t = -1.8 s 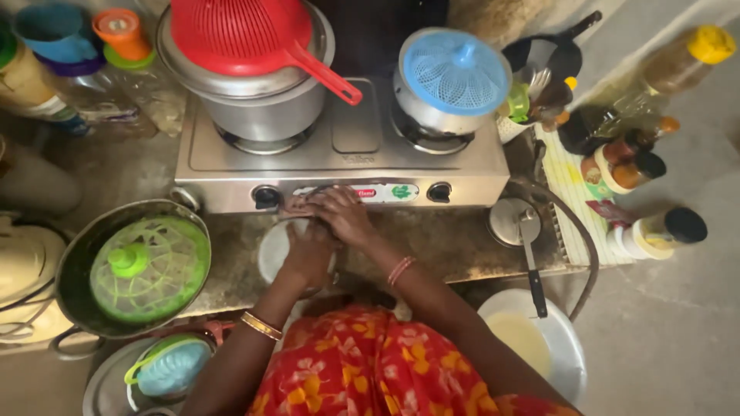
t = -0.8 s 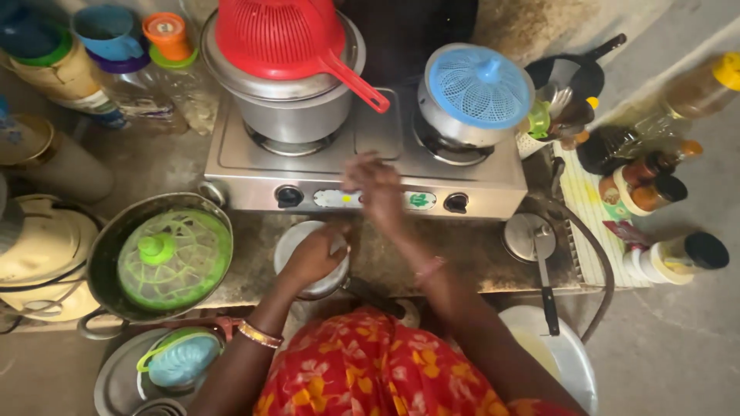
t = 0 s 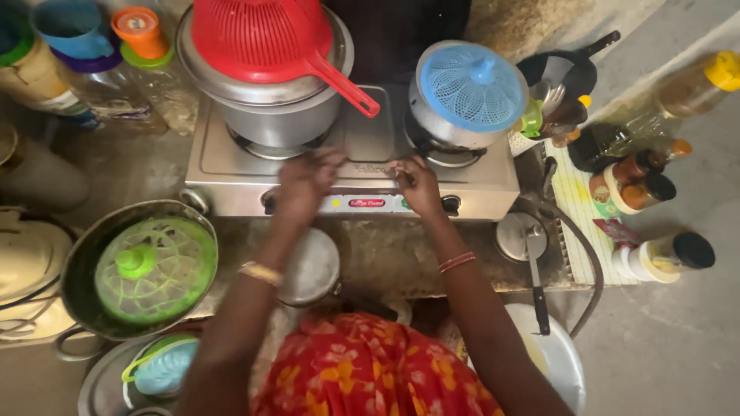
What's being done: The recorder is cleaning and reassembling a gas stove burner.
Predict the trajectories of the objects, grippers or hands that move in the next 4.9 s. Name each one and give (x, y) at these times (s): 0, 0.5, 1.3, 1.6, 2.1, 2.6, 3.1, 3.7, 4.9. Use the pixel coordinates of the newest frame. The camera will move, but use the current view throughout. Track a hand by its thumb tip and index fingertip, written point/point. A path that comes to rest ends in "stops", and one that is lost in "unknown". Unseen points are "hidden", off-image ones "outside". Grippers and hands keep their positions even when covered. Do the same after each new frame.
pinkish-brown cleaning cloth: (318, 163) (336, 164) (318, 202) (363, 197) (374, 172) (393, 132) (392, 141) (392, 101) (402, 132)
left hand: (334, 170)/(341, 157) (358, 192)/(363, 173) (314, 232)/(330, 225) (371, 233)/(384, 222) (374, 182)/(375, 172) (393, 152)/(400, 140) (397, 175)/(407, 160) (401, 123)/(407, 109) (413, 95)/(413, 86)
right hand: (400, 173)/(393, 164) (395, 175)/(388, 167) (395, 176)/(388, 168) (395, 175)/(387, 168) (403, 171)/(401, 163) (408, 163)/(406, 155) (411, 166)/(409, 162) (408, 168)/(406, 167) (518, 88)/(520, 83)

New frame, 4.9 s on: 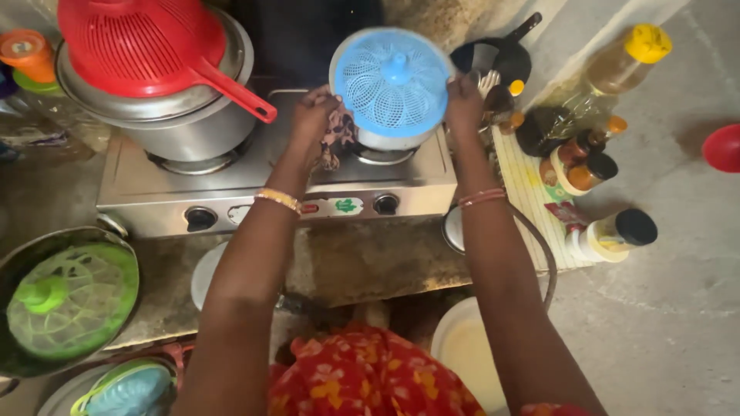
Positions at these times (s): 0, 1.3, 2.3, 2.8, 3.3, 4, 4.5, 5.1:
pinkish-brown cleaning cloth: (335, 135) (374, 283) (413, 108) (360, 53) (362, 27) (386, 75) (367, 81) (429, 76)
small steel pot: (391, 96) (449, 259) stops
blue mesh lid: (392, 83) (448, 256) stops
large flat black griddle pan: (306, 32) (306, 32) (306, 32) (306, 32) outside (278, 9) stops
left hand: (340, 95)/(341, 86) (393, 264)/(388, 253) (366, 115)/(364, 97) (378, 123)/(368, 101) (355, 8)/outside outside (378, 122)/(369, 98) (350, 154)/(350, 147)
right hand: (451, 79)/(454, 74) (508, 252)/(499, 259) (411, 107)/(410, 90) (365, 20)/(372, 16) (355, 23)/(362, 22) (389, 74)/(387, 61) (367, 82)/(363, 78) (435, 71)/(445, 45)

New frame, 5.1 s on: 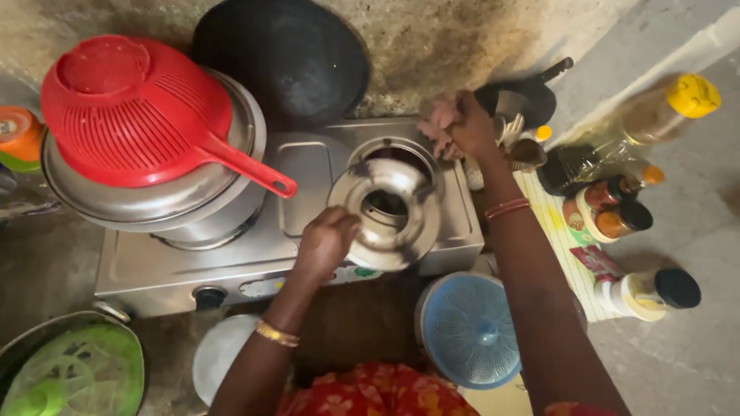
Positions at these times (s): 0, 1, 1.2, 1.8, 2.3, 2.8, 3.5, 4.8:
pinkish-brown cleaning cloth: (442, 126) (334, 141) (359, 118) (353, 126) (334, 141) (345, 155) (379, 200) (428, 193)
steel burner drip tray with pan support: (385, 214) (303, 244) (304, 242) (301, 253) stops
left hand: (359, 227)/(359, 219) (290, 264)/(286, 248) (336, 248)/(333, 231) (378, 243)/(368, 226) (341, 173)/(341, 159) (344, 181)/(350, 165) (335, 190)/(337, 179) (330, 189)/(332, 178)
right hand: (448, 121)/(458, 93) (349, 151)/(332, 135) (353, 129)/(345, 124) (359, 133)/(348, 123) (348, 154)/(335, 143) (353, 169)/(347, 158) (384, 206)/(371, 192) (427, 204)/(420, 187)

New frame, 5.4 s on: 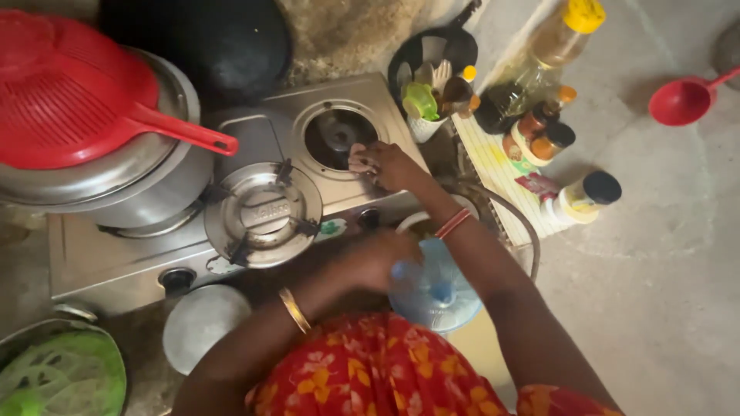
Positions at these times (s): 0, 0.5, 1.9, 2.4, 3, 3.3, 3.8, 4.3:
pinkish-brown cleaning cloth: (364, 159) (369, 160) (378, 146) (377, 148) (376, 151) (346, 154) (279, 147) (300, 173)
blue mesh lid: (436, 285) (428, 252) (437, 255) stops
black ring-shaped burner cap: (340, 133) (340, 133) (340, 133) (340, 133) (340, 133) (340, 133) (339, 136) (347, 186)
left hand: (407, 283)/(420, 265) (420, 257)/(429, 235) (324, 218)/(312, 180) (330, 215)/(333, 170) (365, 209)/(360, 180) (358, 147)/(346, 131) (275, 132)/(274, 123) (256, 147)/(287, 148)
right hand: (375, 171)/(360, 154) (379, 172)/(360, 153) (372, 163)/(370, 146) (378, 169)/(376, 156) (377, 162)/(373, 154) (360, 156)/(357, 133) (338, 151)/(341, 117) (343, 196)/(336, 160)

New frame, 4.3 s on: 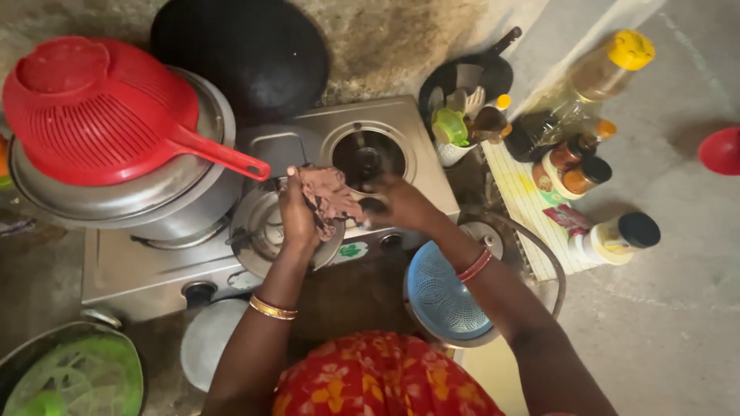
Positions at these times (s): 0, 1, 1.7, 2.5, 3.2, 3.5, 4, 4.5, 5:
pinkish-brown cleaning cloth: (328, 196) (372, 113) (398, 134) (415, 151) (438, 173) (443, 177) (399, 113) (344, 119) (297, 141)
left hand: (288, 169)/(318, 171) (375, 222)/(379, 209) (375, 214)/(378, 206) (383, 228)/(382, 190) (427, 176)/(438, 156) (435, 181)/(456, 168) (404, 103)/(410, 100) (338, 119)/(347, 108) (297, 149)/(294, 141)
right hand: (368, 220)/(365, 184) (359, 124)/(358, 120) (394, 118)/(401, 112) (408, 157)/(417, 143) (457, 180)/(461, 162) (435, 191)/(440, 182) (398, 151)/(403, 142) (399, 161)/(401, 147) (394, 169)/(396, 156)

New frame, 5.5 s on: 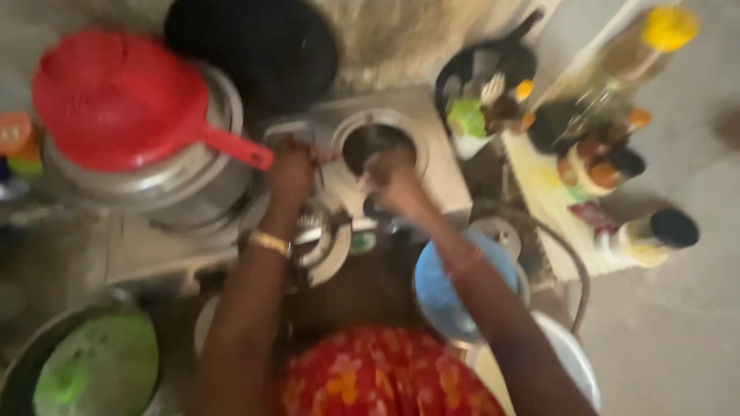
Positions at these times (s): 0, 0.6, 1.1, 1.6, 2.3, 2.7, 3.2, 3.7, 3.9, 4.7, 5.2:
pinkish-brown cleaning cloth: (312, 154) (343, 162) (330, 172) (340, 179) (403, 194) (403, 179) (391, 173) (403, 190) (394, 175) (365, 137) (358, 136)
black ring-shaped burner cap: (378, 208) (378, 208) (377, 212) (363, 249) (346, 291) stops
left hand: (309, 161)/(305, 154) (328, 159)/(326, 129) (312, 165)/(305, 139) (327, 177)/(320, 154) (415, 203)/(406, 174) (416, 186)/(416, 196) (388, 191)/(374, 162) (413, 209)/(399, 179) (404, 202)/(401, 176) (355, 170)/(343, 158) (340, 166)/(342, 153)
right hand: (373, 195)/(371, 179) (332, 223)/(317, 214) (377, 237)/(374, 194) (348, 288)/(347, 282) (410, 162)/(406, 154) (386, 147)/(382, 142) (384, 161)/(383, 151) (390, 181)/(398, 175) (379, 137)/(392, 142) (364, 147)/(360, 125) (350, 150)/(345, 139)

